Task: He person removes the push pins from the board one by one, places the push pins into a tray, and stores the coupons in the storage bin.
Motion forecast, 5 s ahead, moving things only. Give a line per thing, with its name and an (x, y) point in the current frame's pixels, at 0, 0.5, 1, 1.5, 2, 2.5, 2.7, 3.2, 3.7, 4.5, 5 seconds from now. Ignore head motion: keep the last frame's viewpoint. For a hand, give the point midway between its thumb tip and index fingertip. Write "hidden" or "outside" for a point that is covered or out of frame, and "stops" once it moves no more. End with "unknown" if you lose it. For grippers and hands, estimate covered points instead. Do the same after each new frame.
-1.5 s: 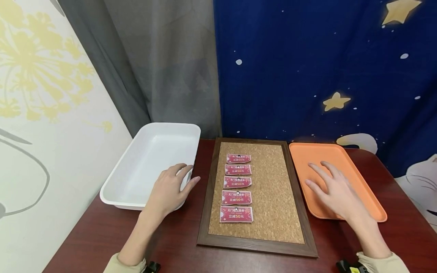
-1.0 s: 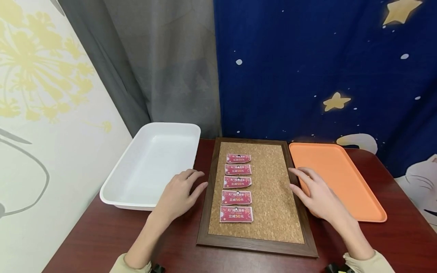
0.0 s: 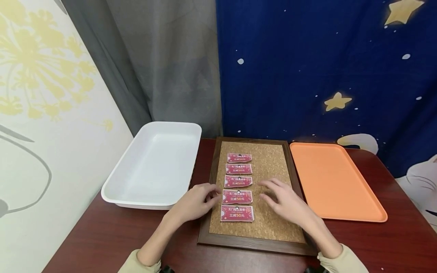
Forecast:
pink coupon: (237, 214) (237, 214) (237, 214) (237, 215) (237, 215) (236, 215) (236, 215) (236, 215) (236, 214) (236, 213) (230, 206)
metal push pin: (237, 208) (237, 208) (237, 208) (238, 207) (237, 208) (236, 207) (237, 207) (237, 207) (237, 207) (240, 202) (253, 190)
left hand: (217, 197) (219, 205) (220, 208) (219, 208) (219, 208) (219, 208) (218, 208) (218, 207) (218, 207) (217, 206) (213, 200)
right hand: (255, 190) (241, 201) (235, 209) (235, 208) (234, 209) (234, 209) (234, 209) (235, 210) (235, 209) (240, 205) (251, 194)

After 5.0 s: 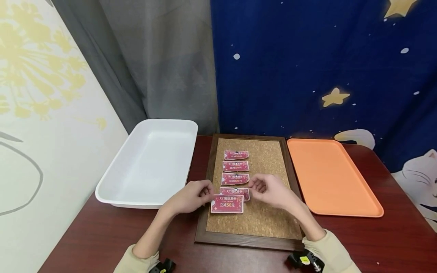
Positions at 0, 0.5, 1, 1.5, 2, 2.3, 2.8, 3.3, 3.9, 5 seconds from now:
pink coupon: (227, 204) (218, 190) (203, 173) (185, 164) (173, 165) (161, 166) (157, 171) (158, 174) stops
metal push pin: (250, 188) (268, 181) (289, 177) (313, 179) (333, 184) (339, 185) (340, 187) stops
left hand: (209, 198) (198, 187) (182, 175) (164, 169) (152, 170) (141, 170) (138, 177) (137, 180) (137, 176) (161, 168)
right hand: (248, 191) (266, 183) (287, 178) (309, 179) (329, 184) (336, 186) (339, 187) (341, 190) (342, 186) (314, 176)

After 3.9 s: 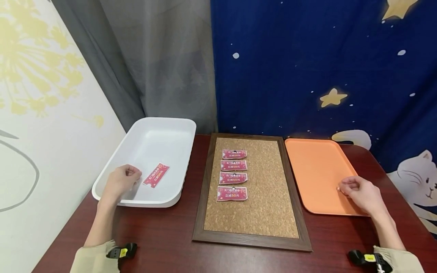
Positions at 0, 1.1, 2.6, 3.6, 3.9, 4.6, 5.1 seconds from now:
left hand: (134, 175) (159, 166) (212, 182) (217, 190) stops
right hand: (339, 185) (311, 176) (250, 178) (232, 190) stops

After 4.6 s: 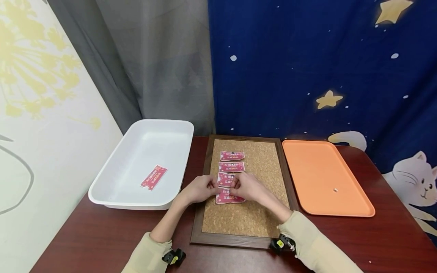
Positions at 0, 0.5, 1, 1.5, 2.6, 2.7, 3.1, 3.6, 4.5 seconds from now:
pink coupon: (230, 196) (230, 197) (230, 197) (229, 197) (229, 196) (229, 196) (230, 196) (228, 193) (217, 186)
metal push pin: (231, 190) (230, 191) (230, 192) (231, 191) (231, 191) (231, 191) (233, 191) (241, 188) (268, 177)
left hand: (214, 192) (213, 193) (213, 193) (212, 193) (211, 193) (211, 193) (211, 193) (210, 190) (200, 183)
right hand: (228, 191) (228, 193) (229, 193) (229, 193) (230, 192) (230, 192) (232, 191) (238, 189) (264, 178)

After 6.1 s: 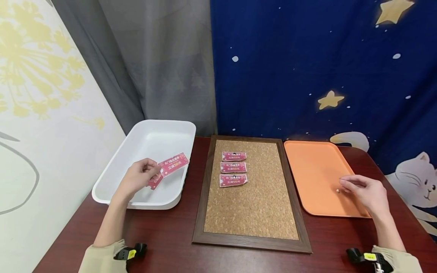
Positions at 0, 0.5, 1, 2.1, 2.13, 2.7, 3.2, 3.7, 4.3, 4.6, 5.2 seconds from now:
pink coupon: (173, 165) (161, 166) (157, 169) (158, 173) stops
metal push pin: (341, 181) (346, 187) (345, 190) stops
left hand: (155, 169) (143, 171) (140, 174) (136, 175) (136, 174) (147, 167) (164, 167) (181, 168) (201, 171) (207, 172) (213, 173)
right hand: (339, 181) (345, 187) (346, 190) (346, 188) (346, 188) (342, 182) (329, 176) (311, 171) (283, 173) (274, 172) (256, 169)

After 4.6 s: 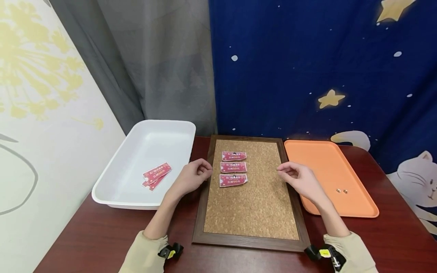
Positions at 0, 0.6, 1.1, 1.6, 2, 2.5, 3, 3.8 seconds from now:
left hand: (207, 172) (213, 173) (217, 176) (217, 178) stops
right hand: (275, 172) (256, 169) (238, 173) (233, 177) stops

